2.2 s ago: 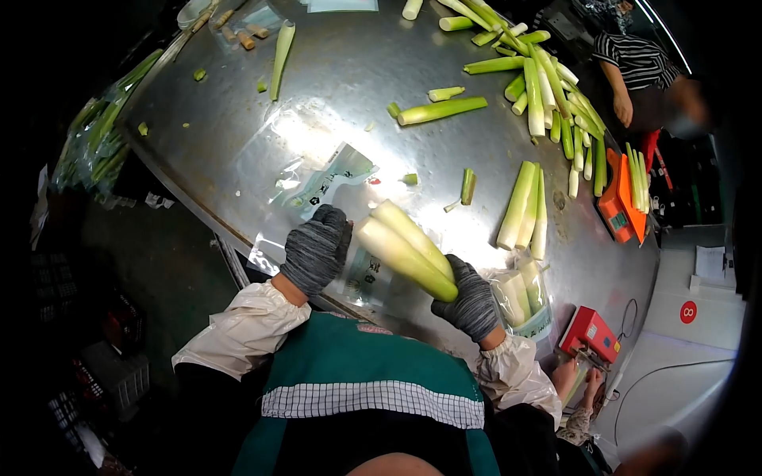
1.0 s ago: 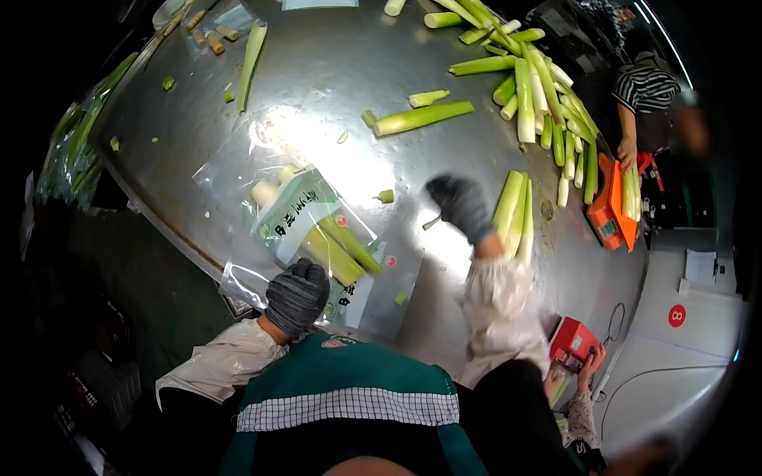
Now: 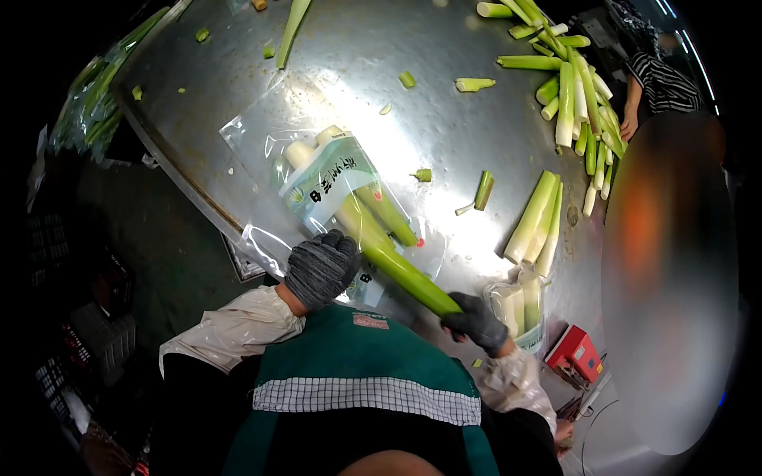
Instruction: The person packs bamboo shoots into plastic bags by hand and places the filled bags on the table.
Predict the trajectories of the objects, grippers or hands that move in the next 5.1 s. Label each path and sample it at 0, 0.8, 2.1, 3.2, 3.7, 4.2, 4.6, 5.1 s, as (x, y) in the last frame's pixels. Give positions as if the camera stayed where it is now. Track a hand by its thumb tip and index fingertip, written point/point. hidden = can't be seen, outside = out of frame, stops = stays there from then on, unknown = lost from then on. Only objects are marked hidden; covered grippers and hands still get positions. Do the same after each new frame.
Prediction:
clear plastic bag with teal label: (319, 184) (357, 193) (520, 338) (495, 349) stops
pair of bamboo shoots: (355, 196) (367, 205) (499, 314) (496, 336) stops
green bamboo shoot: (402, 271) (339, 230) (477, 339) (480, 351) stops
clear plastic bag with teal label: (371, 283) (371, 283) (371, 283) (375, 261) (400, 258) (210, 69) (314, 112) (316, 130)
bunch of three bamboo shoots: (537, 223) (537, 223) (537, 223) (537, 223) (537, 223) (539, 225) (529, 214) (513, 254)
left hand: (353, 258)/(345, 251) (305, 249)/(304, 243) (446, 350)/(441, 329) (391, 287)/(388, 260) (356, 282)/(350, 269) (164, 177)/(157, 147) (264, 173)/(265, 160) (269, 187)/(272, 176)
right hand: (446, 321)/(438, 310) (416, 202)/(420, 218) (574, 350)/(573, 352) (417, 292)/(419, 297) (388, 268)/(394, 266) (531, 186)/(577, 185) (531, 192)/(568, 185) (537, 223)/(543, 203)

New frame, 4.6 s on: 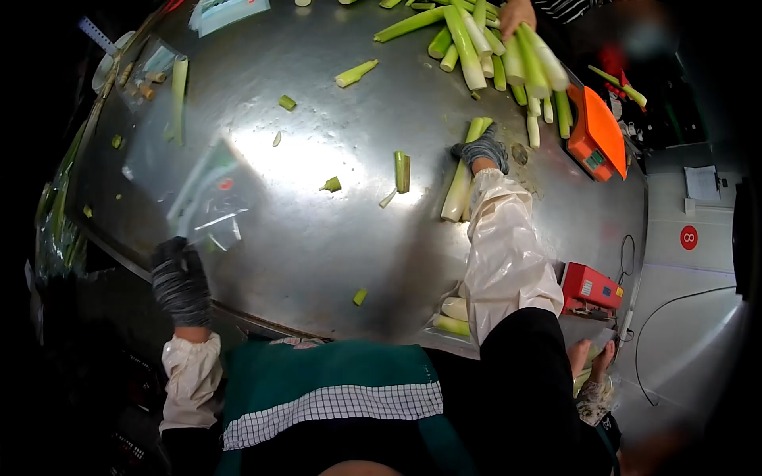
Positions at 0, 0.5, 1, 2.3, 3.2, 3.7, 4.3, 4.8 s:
clear plastic bag with teal label: (196, 184) (203, 198) (202, 213) (203, 221) (191, 225) (203, 223) (207, 233) (213, 228)
bunch of three bamboo shoots: (467, 173) (447, 224) (356, 247) (346, 231) (297, 265) (305, 252) (270, 217) (286, 245)
left hand: (184, 250)/(180, 239) (200, 256)/(199, 246) (218, 261)/(217, 252) (236, 274)/(227, 267) (227, 252)/(224, 254) (253, 263)/(251, 252) (268, 275)/(269, 264) (266, 262)/(264, 259)
right hand: (457, 151)/(495, 125) (453, 183)/(458, 158) (390, 230)/(389, 215) (402, 236)/(377, 197) (357, 310)/(341, 274) (338, 306)/(337, 271) (299, 260)/(302, 244) (381, 332)/(378, 313)

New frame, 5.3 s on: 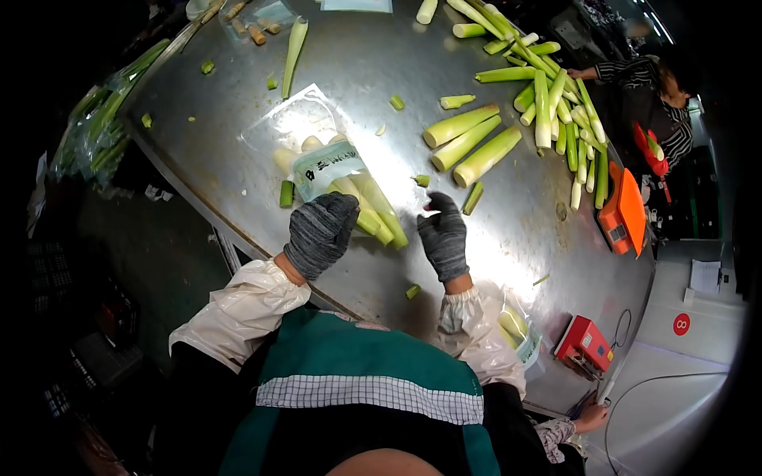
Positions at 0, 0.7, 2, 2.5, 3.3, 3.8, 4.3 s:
clear plastic bag with teal label: (321, 164) (515, 248) (545, 306) (557, 284) hidden hidden hidden
bunch of three bamboo shoots: (348, 196) (454, 255) (541, 301) (551, 280) hidden hidden hidden
stack of clear plastic bags: (356, 5) (356, 5) (356, 5) outside outside (324, 122) (350, 137)
left hand: (352, 211)/(353, 200) (496, 191)/(495, 190) (347, 11)/(338, 9) (335, 0)/outside (315, 27)/(314, 24) (316, 225)/(314, 221) (359, 224)/(348, 170)
right hand: (414, 218)/(422, 198) (611, 243)/(617, 234) (587, 327)/(595, 315) (550, 312)/(554, 309) (529, 297)/(541, 285) (486, 276)/(493, 257) (447, 295)/(453, 275)

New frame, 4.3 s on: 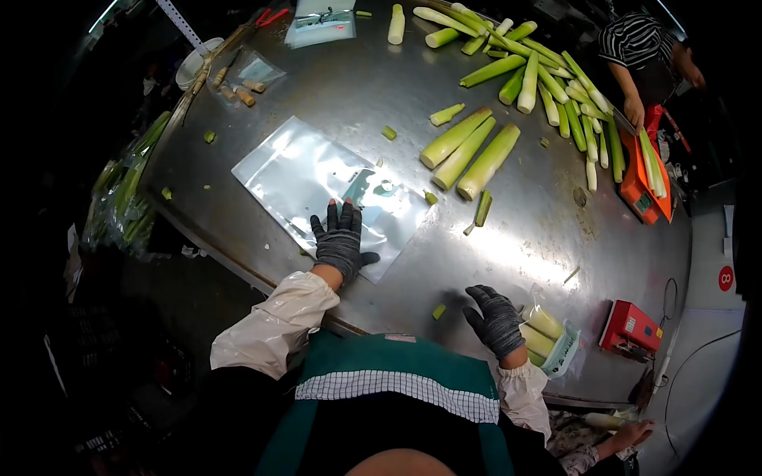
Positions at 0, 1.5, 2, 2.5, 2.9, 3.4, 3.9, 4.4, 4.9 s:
stack of clear plastic bags: (327, 193) (305, 191) stops
clear plastic bag with teal label: hidden (358, 218) (364, 216) (377, 191) (365, 197) (380, 205) (390, 206) (387, 206) (373, 201)
bunch of three bamboo shoots: (652, 164) (652, 164) (652, 164) (522, 216) (526, 214) (510, 238) (472, 250) (483, 267) (470, 282)
left hand: (375, 258)/(355, 209) (409, 295)/(390, 267) (375, 299)/(372, 292) (342, 263)/(340, 253) (344, 246)/(342, 243) (386, 241)/(381, 236) (401, 251)/(396, 250) (405, 248)/(404, 244) (399, 248)/(411, 229)
right hand: (468, 311)/(471, 290) (405, 266)/(407, 269) (403, 267)/(406, 269) (523, 193)/(559, 177) (519, 186)/(545, 172) (566, 223)/(557, 200) (515, 237)/(516, 224) (523, 266)/(526, 258) (502, 290)/(483, 283)

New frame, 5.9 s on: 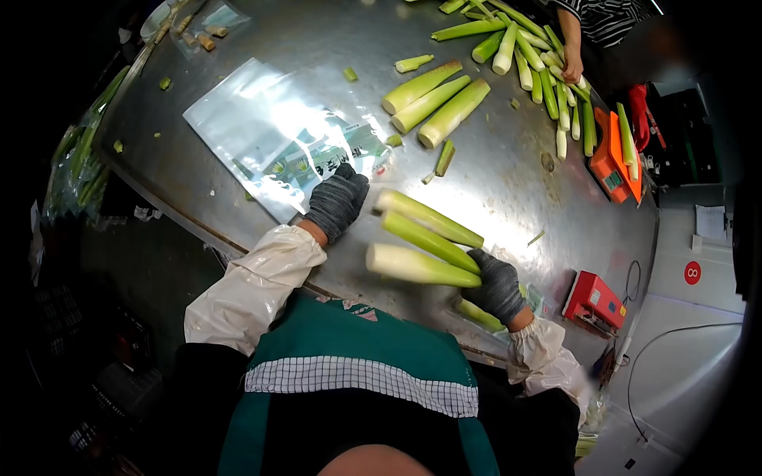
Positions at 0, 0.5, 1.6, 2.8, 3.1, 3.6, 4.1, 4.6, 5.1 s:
clear plastic bag with teal label: (321, 145) (319, 145) (330, 134) (334, 130) (341, 134) (341, 132) (345, 141) (362, 131) (537, 265)
bunch of three bamboo shoots: (426, 242) (402, 223) (378, 189) (343, 146) (361, 167) (338, 136) (344, 150) (368, 140) (533, 279)
left hand: (357, 192)/(356, 190) (352, 196)/(356, 186) (368, 206)/(374, 190) (371, 178)/(380, 163) (383, 187)/(393, 172) (371, 193)/(383, 177) (337, 221)/(325, 203) (254, 121)/(245, 108) (428, 299)/(446, 277)
right hand: (464, 283)/(466, 255) (445, 269)/(452, 228) (367, 225)/(375, 204) (482, 286)/(488, 270) (418, 269)/(420, 256) (354, 186)/(360, 174) (406, 212)/(427, 195) (473, 113)/(471, 147) (619, 254)/(601, 238)

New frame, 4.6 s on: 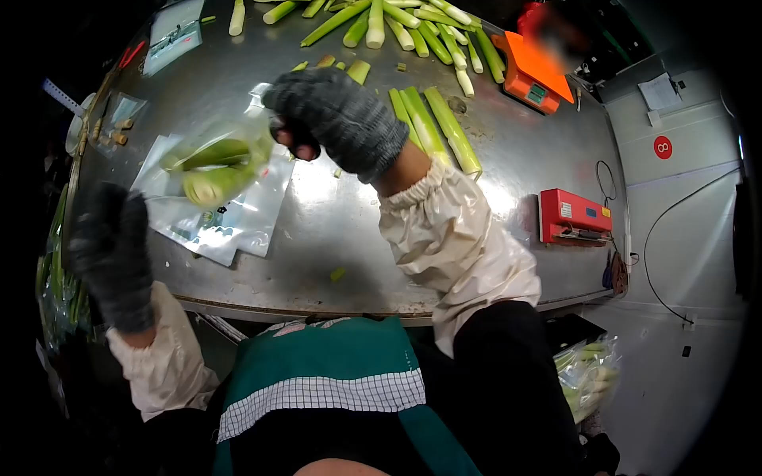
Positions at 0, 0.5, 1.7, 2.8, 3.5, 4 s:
clear plastic bag with teal label: (220, 161) (399, 197) (463, 241) stops
bunch of three bamboo shoots: (217, 167) (375, 215) (416, 232) stops
left hand: (136, 193)/(128, 187) (309, 275)/(310, 248) (248, 248)/(247, 231) (232, 222)/(227, 224) (244, 228)/(235, 229) (231, 240)/(217, 237)
right hand: (272, 100)/(287, 127) (493, 137)/(473, 135) (352, 183)/(354, 162) (279, 218)/(287, 212) (255, 204)/(257, 212) (246, 218)/(246, 221)

